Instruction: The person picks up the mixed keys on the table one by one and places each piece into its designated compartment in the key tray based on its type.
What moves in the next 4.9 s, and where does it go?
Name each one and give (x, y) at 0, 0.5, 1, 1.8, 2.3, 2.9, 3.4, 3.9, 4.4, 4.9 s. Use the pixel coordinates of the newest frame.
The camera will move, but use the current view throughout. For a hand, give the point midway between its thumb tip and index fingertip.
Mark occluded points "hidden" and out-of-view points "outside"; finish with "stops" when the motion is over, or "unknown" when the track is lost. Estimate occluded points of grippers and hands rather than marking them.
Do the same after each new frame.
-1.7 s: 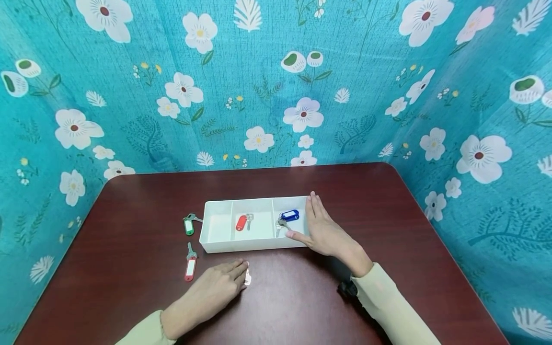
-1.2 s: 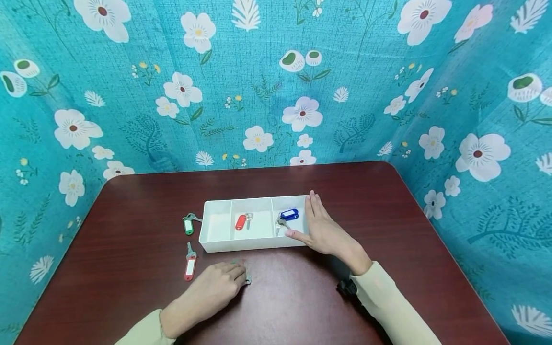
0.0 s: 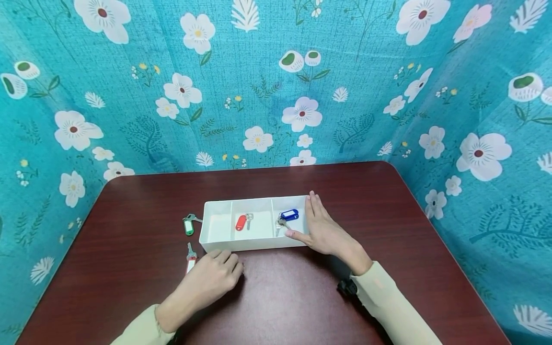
key with green tag: hidden (242, 275) (240, 268) (234, 259) (229, 251) (224, 240) (221, 231) (220, 223) (221, 219) (221, 214)
left hand: (238, 266) (241, 265) (239, 262) (234, 254) (227, 248) (221, 239) (220, 228) (219, 219) (219, 214) (221, 210)

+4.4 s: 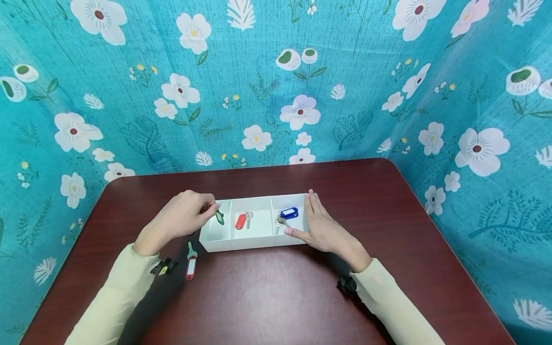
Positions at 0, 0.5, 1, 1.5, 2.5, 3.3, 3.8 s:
left hand: (218, 213) (220, 209) (221, 208) (226, 208) (230, 209) stops

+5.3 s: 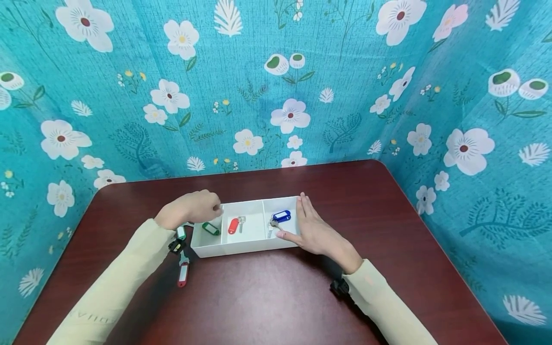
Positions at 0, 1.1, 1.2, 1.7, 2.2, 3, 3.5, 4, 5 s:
left hand: (225, 215) (210, 225) (208, 228) (194, 243) (187, 258) (185, 266) (188, 260) (192, 258) (193, 258)

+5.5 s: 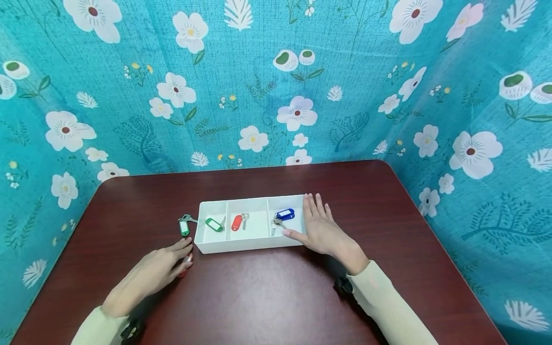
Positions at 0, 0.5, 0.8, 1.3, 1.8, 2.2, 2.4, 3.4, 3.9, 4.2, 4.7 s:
key with red tag and white label: (185, 268) hidden hidden hidden (176, 277) (182, 266) (184, 262) (184, 261) (190, 262) (194, 259) (205, 251)
left hand: (197, 256) (195, 258) (194, 257) (194, 258) (190, 260) (188, 255) (188, 254) (180, 256) (185, 258) (188, 256) (202, 246)

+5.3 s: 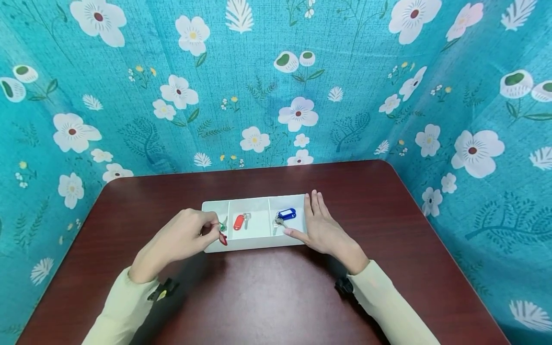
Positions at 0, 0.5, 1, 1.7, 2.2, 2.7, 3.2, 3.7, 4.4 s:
key with red tag and white label: (223, 238) (228, 227) (236, 218) (248, 209) (256, 209) (259, 211) (262, 213) (264, 215) (265, 221)
left hand: (218, 234) (225, 224) (236, 215) (251, 205) (260, 204) (259, 205) (261, 206) stops

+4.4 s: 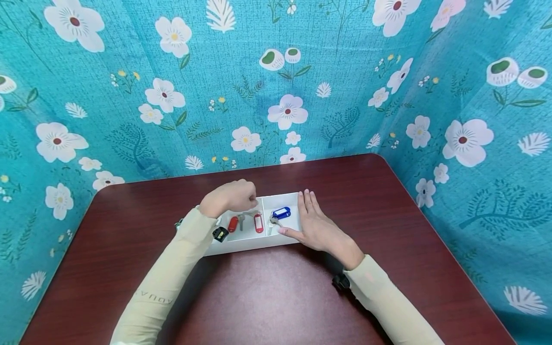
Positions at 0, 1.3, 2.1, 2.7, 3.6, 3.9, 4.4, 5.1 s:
left hand: (256, 208) (230, 202) (207, 208) (198, 210) (191, 216) (186, 218) (181, 219) (183, 222)

